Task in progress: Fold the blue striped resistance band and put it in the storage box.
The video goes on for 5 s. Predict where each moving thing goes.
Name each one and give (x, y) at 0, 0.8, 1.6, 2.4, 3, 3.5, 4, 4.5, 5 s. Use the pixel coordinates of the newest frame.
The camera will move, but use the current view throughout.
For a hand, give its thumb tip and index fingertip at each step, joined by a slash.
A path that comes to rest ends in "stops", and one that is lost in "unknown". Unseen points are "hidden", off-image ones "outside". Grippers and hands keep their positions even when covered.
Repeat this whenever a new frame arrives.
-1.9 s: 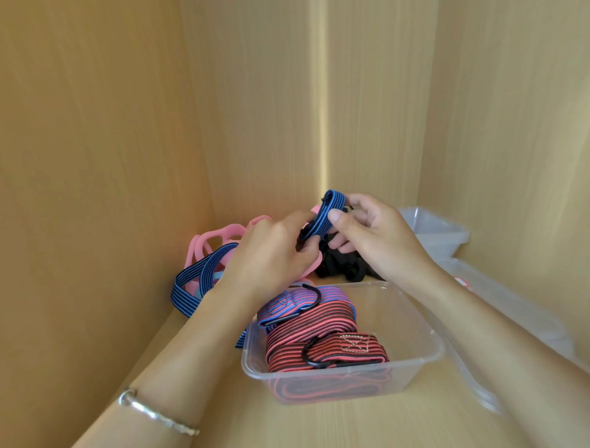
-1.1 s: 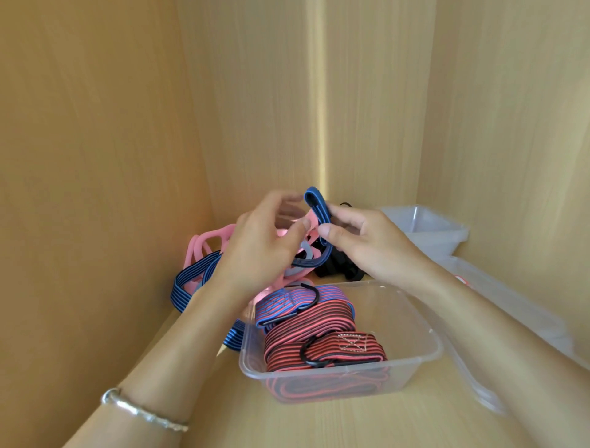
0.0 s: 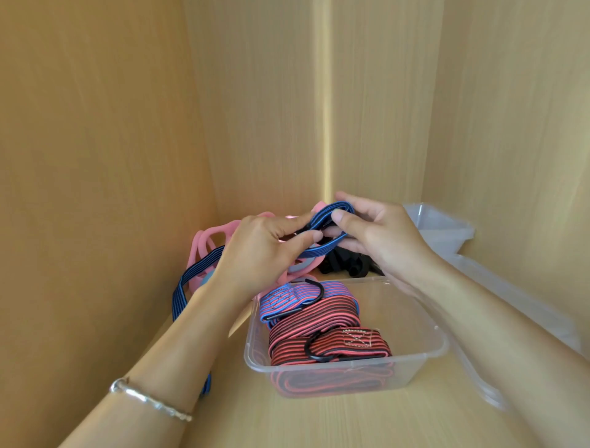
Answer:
blue striped resistance band: (324, 226) (332, 215) (331, 212) (305, 213) (325, 223) (323, 218) (315, 204) (316, 203) (311, 210)
left hand: (322, 231)/(331, 205) (329, 242)/(331, 213) (318, 232)/(329, 212) (307, 220)/(296, 197) (324, 214)/(338, 213) (327, 240)/(331, 199) (327, 221)/(314, 181) (310, 213)/(310, 200) (313, 224)/(295, 194)
right hand: (334, 217)/(331, 196) (338, 198)/(353, 201) (321, 222)/(329, 213) (315, 226)/(311, 214) (331, 209)/(331, 194) (328, 204)/(336, 195) (319, 212)/(324, 200) (307, 234)/(314, 195) (316, 234)/(308, 204)

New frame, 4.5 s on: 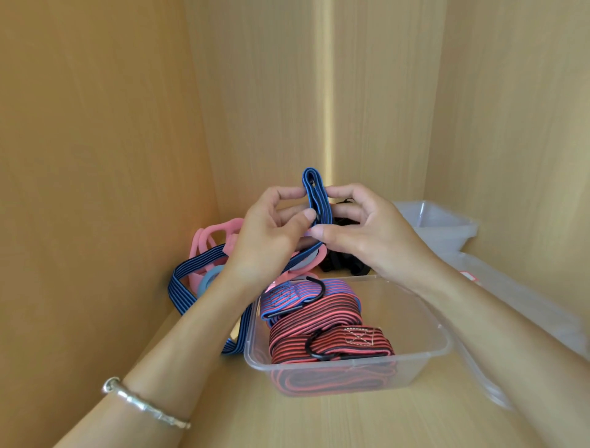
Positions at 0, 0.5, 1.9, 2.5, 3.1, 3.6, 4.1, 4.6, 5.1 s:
blue striped resistance band: (317, 200) (312, 207) (317, 224) (312, 208) (298, 207) (309, 209) (324, 224) (316, 220) (301, 214)
left hand: (311, 210)/(311, 197) (314, 221)/(296, 190) (323, 235)/(307, 218) (317, 220)/(298, 197) (311, 213)/(298, 176) (305, 202)/(284, 197) (320, 235)/(309, 226) (322, 231)/(316, 194) (314, 218)/(303, 171)
right hand: (308, 231)/(316, 192) (318, 231)/(310, 201) (326, 213)/(323, 194) (319, 213)/(324, 205) (307, 234)/(305, 210) (323, 218)/(314, 200) (331, 210)/(328, 190) (318, 219)/(325, 201) (314, 234)/(310, 215)

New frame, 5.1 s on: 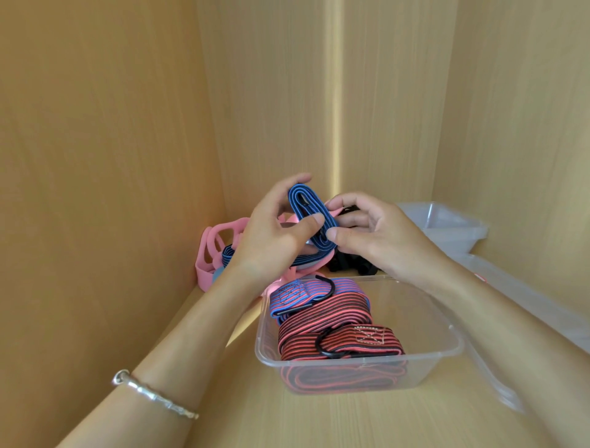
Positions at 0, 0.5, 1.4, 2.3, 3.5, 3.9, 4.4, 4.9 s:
blue striped resistance band: (312, 212) (303, 206) (321, 221) (304, 198) (333, 187) (341, 164) (363, 172) (356, 179)
left hand: (324, 217)/(313, 170) (309, 200)/(287, 191) (325, 229)/(311, 216) (306, 199)/(295, 157) (327, 226)/(322, 187) (290, 236)/(293, 222) (235, 210)/(248, 176) (265, 251)/(285, 211)
right hand: (324, 233)/(321, 213) (325, 226)/(330, 205) (338, 222)/(334, 204) (328, 231)/(321, 207) (336, 214)/(350, 196) (340, 191)/(359, 175) (364, 190)/(382, 178) (357, 198)/(371, 183)

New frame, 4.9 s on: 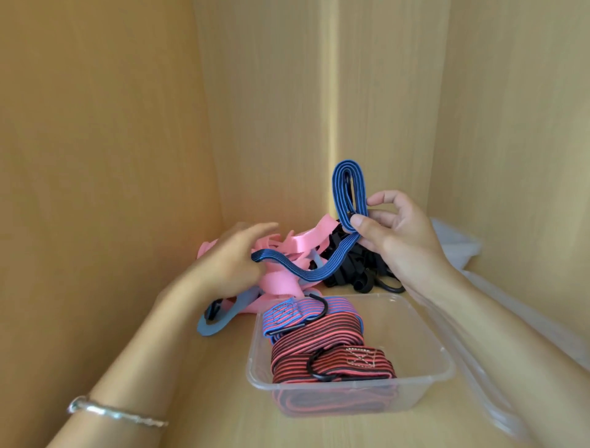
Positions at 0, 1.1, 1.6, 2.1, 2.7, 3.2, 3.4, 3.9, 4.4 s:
blue striped resistance band: (349, 198) (319, 239) (320, 246) (318, 232) (330, 223) (332, 213) (336, 213) (327, 218) (319, 228)
left hand: (259, 268)/(280, 228) (304, 256)/(306, 196) (301, 259)/(311, 211) (301, 253)/(301, 210) (311, 254)/(314, 219) (319, 249)/(319, 219) (321, 255)/(321, 224) (304, 257)/(314, 241) (291, 256)/(285, 225)
right hand: (350, 217)/(363, 202) (333, 253)/(328, 236) (339, 253)/(327, 241) (340, 232)/(336, 218) (348, 215)/(352, 204) (320, 242)/(344, 222) (322, 240)/(348, 219) (329, 244)/(342, 215) (335, 234)/(325, 218)

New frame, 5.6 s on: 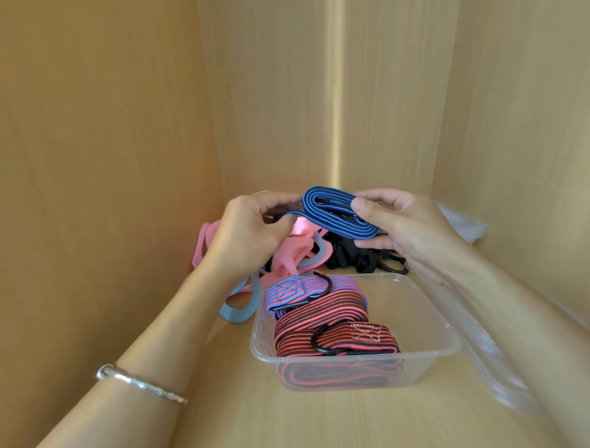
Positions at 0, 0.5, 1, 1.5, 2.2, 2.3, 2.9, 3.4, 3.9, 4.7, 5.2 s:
blue striped resistance band: (338, 212) (334, 218) (322, 232) (323, 229) (327, 240) (329, 239) (325, 246) (376, 250) (388, 288) (392, 299) (385, 284)
clear plastic storage box: (354, 333) (354, 333) (354, 333) (354, 333) (354, 333) (354, 333) (354, 333) (354, 333) (354, 333) (346, 335) (338, 322)
left hand: (287, 217)/(309, 196) (276, 210)/(290, 194) (278, 186)/(273, 182) (293, 193)/(301, 199) (303, 226)/(328, 223) (324, 222)/(335, 214) (329, 243)/(337, 212) (367, 233)/(383, 206) (361, 264)/(389, 255) (361, 267)/(349, 292) (347, 254)/(367, 257)
right hand: (351, 201)/(348, 199) (344, 208)/(340, 204) (332, 221)/(327, 217) (333, 219)/(330, 210) (328, 227)/(325, 220) (328, 228)/(325, 220) (322, 233)/(318, 203) (366, 227)/(366, 213) (379, 278)/(382, 264) (414, 325)/(368, 279) (377, 288)/(359, 263)

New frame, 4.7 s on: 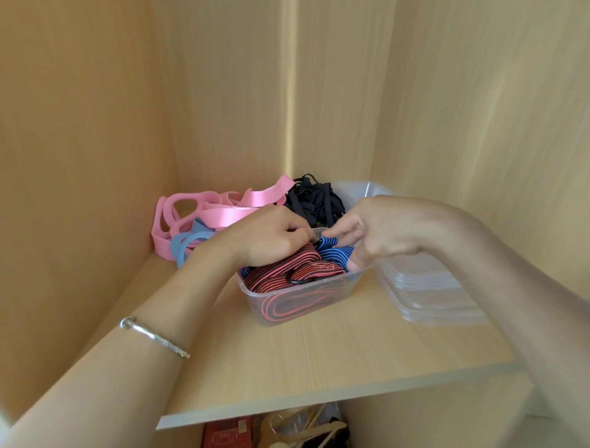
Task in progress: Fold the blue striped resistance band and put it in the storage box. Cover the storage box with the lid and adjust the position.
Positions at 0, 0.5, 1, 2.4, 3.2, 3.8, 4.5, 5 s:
blue striped resistance band: (335, 253) (330, 242) (336, 240) (320, 230) stops
clear plastic storage box: (300, 281) (293, 271) (300, 273) (325, 273) stops
clear plastic lid with label: (415, 259) (415, 259) (410, 251) (318, 176) (323, 242) (333, 243) (328, 216) (384, 175)
left hand: (311, 229)/(302, 251) (300, 219)/(316, 221) (318, 230)/(321, 214) (230, 153)/(256, 152) (304, 223)/(306, 195) (311, 224)/(314, 199) (289, 186)/(300, 181) (310, 228)/(309, 204)
right hand: (350, 270)/(317, 239) (323, 245)/(310, 228) (357, 227)/(357, 238) (354, 195)/(355, 197) (336, 219)/(331, 217) (340, 218)/(335, 217) (358, 210)/(349, 200) (399, 193)/(379, 180)

